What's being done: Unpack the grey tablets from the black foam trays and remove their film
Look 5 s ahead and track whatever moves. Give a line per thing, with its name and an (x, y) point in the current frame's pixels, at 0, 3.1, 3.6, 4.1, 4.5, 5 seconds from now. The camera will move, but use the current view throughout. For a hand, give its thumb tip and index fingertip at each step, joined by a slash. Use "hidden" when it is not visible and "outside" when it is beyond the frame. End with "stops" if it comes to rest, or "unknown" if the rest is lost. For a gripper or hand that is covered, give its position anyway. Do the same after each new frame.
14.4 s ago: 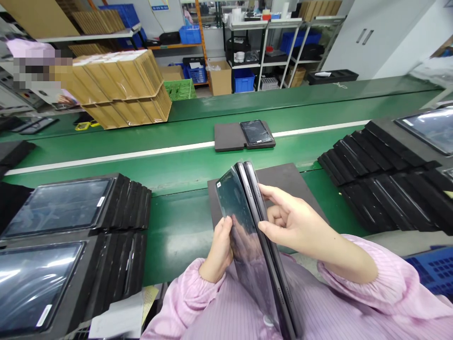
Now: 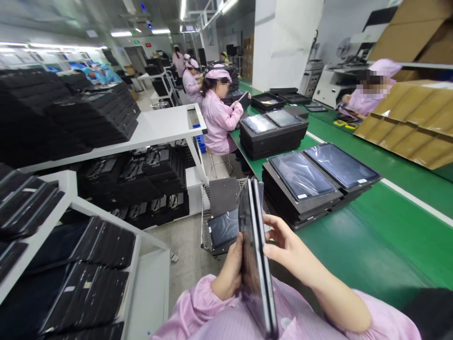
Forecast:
grey tablet: (251, 255) (215, 249) (400, 284) hidden hidden hidden
grey tablet: (264, 257) (228, 193) (228, 193) hidden hidden hidden
left hand: (242, 229)/(254, 239) (220, 241)/(223, 250) unknown
right hand: (259, 245)/(259, 224) (235, 222)/(235, 220) (414, 309)/(414, 296) unknown

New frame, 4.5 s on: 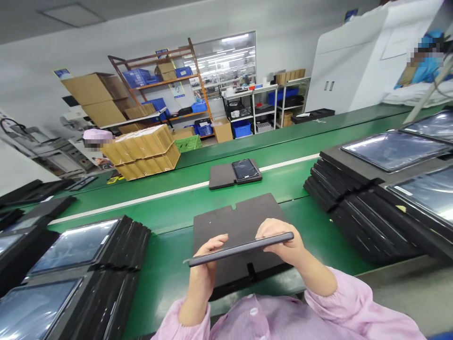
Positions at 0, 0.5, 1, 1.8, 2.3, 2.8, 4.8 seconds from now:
grey tablet: (242, 249) (246, 224) (233, 230) (246, 213) (251, 215) (245, 214) hidden
left hand: (204, 257)/(220, 248) (231, 226)/(228, 226) (192, 216)/(218, 214) (238, 238)/(238, 226) (237, 244)/(238, 229) (231, 237)/(231, 226) unknown
right hand: (263, 249)/(266, 247) (264, 201)/(257, 193) (258, 234)/(252, 240) unknown

